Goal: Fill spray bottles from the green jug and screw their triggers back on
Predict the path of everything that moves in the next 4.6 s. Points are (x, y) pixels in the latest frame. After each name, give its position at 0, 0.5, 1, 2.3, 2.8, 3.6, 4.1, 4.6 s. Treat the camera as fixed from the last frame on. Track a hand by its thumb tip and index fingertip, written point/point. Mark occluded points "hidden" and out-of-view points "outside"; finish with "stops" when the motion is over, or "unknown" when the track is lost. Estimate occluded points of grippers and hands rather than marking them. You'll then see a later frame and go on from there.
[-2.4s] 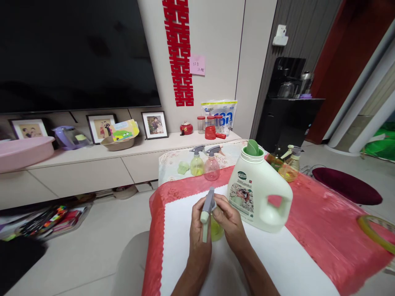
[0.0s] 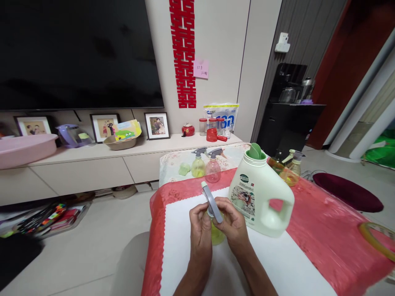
yellow translucent spray bottle: (217, 233) (217, 233) (218, 234) (222, 230) (225, 232) (222, 226) (234, 237) (334, 219)
grey spray trigger with pale green nozzle: (212, 203) (212, 202) (213, 203) (231, 191) (238, 187) (236, 187) (253, 194) hidden
left hand: (205, 213)/(206, 206) (207, 214)/(206, 207) (206, 214)/(206, 207) (238, 250)/(224, 214) (225, 252)/(230, 217) (228, 247)/(221, 212) (210, 233)/(229, 217) (225, 227)/(230, 224)
right hand: (213, 217)/(211, 206) (213, 217)/(207, 202) (211, 218)/(209, 204) (228, 207)/(222, 202) (238, 205)/(230, 197) (224, 214)/(226, 198) (231, 248)/(237, 212) (336, 220)/(345, 195)

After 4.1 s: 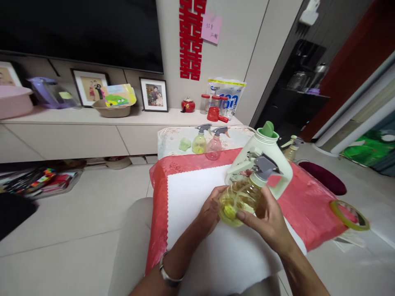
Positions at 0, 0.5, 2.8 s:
yellow translucent spray bottle: (239, 202) (326, 194) (298, 171)
grey spray trigger with pale green nozzle: (264, 168) hidden (312, 154)
left hand: (218, 198)/(232, 188) (229, 195)/(231, 194) (229, 193)/(232, 193)
right hand: (239, 209)/(244, 183) (329, 194)/(340, 177) (305, 174)/(306, 173)

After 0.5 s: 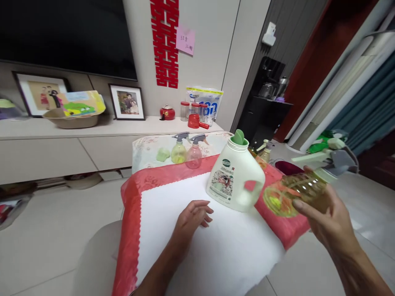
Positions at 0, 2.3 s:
yellow translucent spray bottle: (293, 194) (273, 172)
right hand: (294, 195)/(302, 176) (278, 173)/(280, 173)

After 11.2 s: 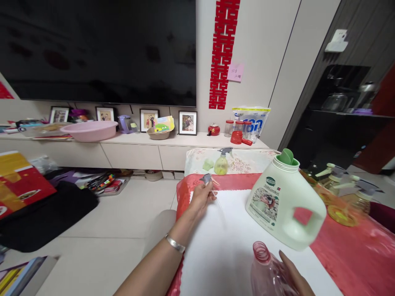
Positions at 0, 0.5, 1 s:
left hand: (215, 179)/(213, 186) (215, 181)/(214, 183) (239, 203)/(247, 205)

